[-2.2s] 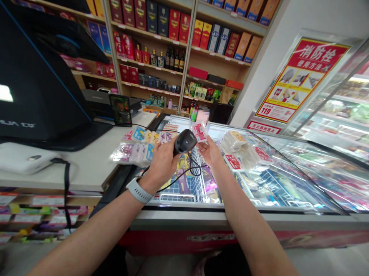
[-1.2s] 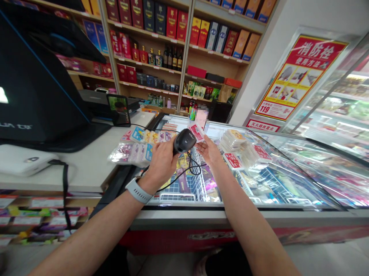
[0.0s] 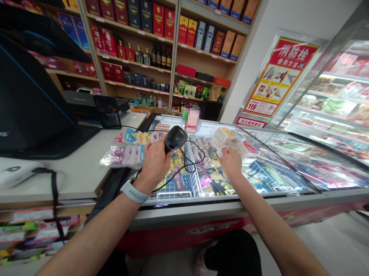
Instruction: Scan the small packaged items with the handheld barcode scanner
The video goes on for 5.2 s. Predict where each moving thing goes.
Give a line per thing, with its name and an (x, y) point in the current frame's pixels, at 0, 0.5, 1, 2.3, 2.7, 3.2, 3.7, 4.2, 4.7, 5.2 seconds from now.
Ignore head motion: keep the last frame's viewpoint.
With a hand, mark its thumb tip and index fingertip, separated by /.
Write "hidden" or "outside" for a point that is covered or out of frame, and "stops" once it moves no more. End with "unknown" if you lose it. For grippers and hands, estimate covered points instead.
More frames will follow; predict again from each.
black handheld barcode scanner: (175, 139) (173, 136) (175, 139) (178, 142) (179, 142) (179, 142) (180, 143) stops
small pack with yellow label: hidden hidden hidden (193, 135) (192, 135) (192, 134) (192, 134) (191, 134) (190, 135) (206, 136)
left hand: (170, 151)/(169, 135) (168, 149)/(165, 133) (169, 151)/(168, 135) (172, 153)/(171, 137) (173, 154)/(173, 139) (173, 154)/(173, 139) (173, 155)/(174, 140) stops
right hand: (221, 157)/(224, 152) (201, 150)/(200, 144) unknown

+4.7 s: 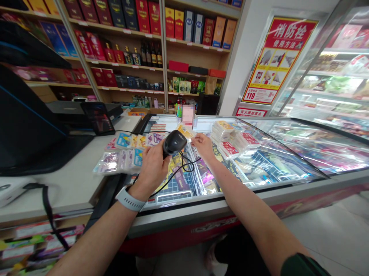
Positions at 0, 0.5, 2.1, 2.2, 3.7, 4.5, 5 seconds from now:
small pack with yellow label: (185, 133) (201, 132) (230, 146) (230, 146) (230, 146) (230, 146) hidden
small pack with purple label: (157, 138) (157, 138) (157, 138) (157, 143) (189, 126) (189, 126) (217, 131)
right hand: (192, 138)/(193, 139) (209, 138)/(208, 136) unknown

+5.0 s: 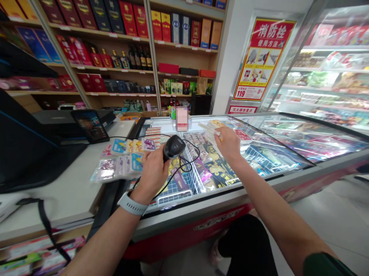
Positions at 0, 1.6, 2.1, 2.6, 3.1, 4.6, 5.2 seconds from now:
small pack with purple label: (211, 130) (225, 141) stops
small pack with purple label: (149, 145) hidden (174, 139) (185, 134) (181, 136) stops

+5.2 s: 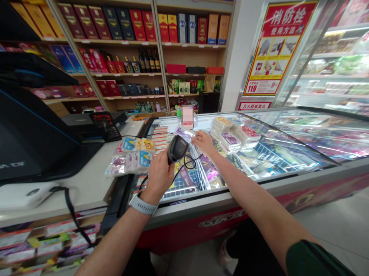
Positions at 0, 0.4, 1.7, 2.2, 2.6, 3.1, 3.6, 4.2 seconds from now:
small pack with purple label: (185, 133) (202, 126) (230, 136) stops
small pack with yellow label: (146, 144) (146, 144) (146, 144) (160, 139) (172, 135) (186, 129) stops
left hand: (172, 163)/(172, 148) (173, 162)/(172, 147) (168, 160)/(165, 145) (168, 161)/(166, 146) stops
right hand: (192, 139)/(194, 138) (207, 132)/(205, 129) unknown

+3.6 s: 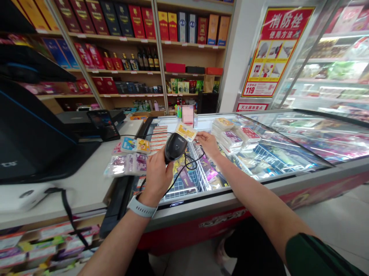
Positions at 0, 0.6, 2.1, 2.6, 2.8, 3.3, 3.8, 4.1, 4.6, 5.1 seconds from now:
small pack with yellow label: (186, 132) (187, 132) (204, 138) (207, 137) (207, 137) (207, 137) (207, 137) hidden hidden hidden
small pack with blue label: hidden hidden hidden hidden hidden hidden (189, 144) (188, 135) (190, 131) (190, 130)
right hand: (196, 138)/(194, 136) (195, 137)/(194, 136) (209, 143)/(207, 143) (177, 152)/(173, 146) unknown

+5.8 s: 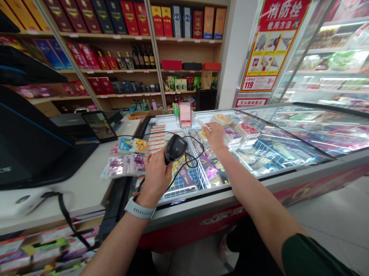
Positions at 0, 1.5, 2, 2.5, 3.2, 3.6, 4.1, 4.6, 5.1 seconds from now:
small pack with blue label: (202, 124) (202, 133) (202, 133) (202, 133) hidden hidden hidden hidden hidden
small pack with purple label: (127, 164) (127, 164) (145, 152) (159, 143) (185, 131) stops
left hand: (170, 162)/(169, 147) (166, 160)/(160, 145) (167, 161)/(163, 146) (167, 162)/(164, 147) (168, 160)/(168, 149) (168, 161)/(168, 149) (168, 161)/(167, 148) (168, 159)/(167, 148) (170, 157)/(169, 146)

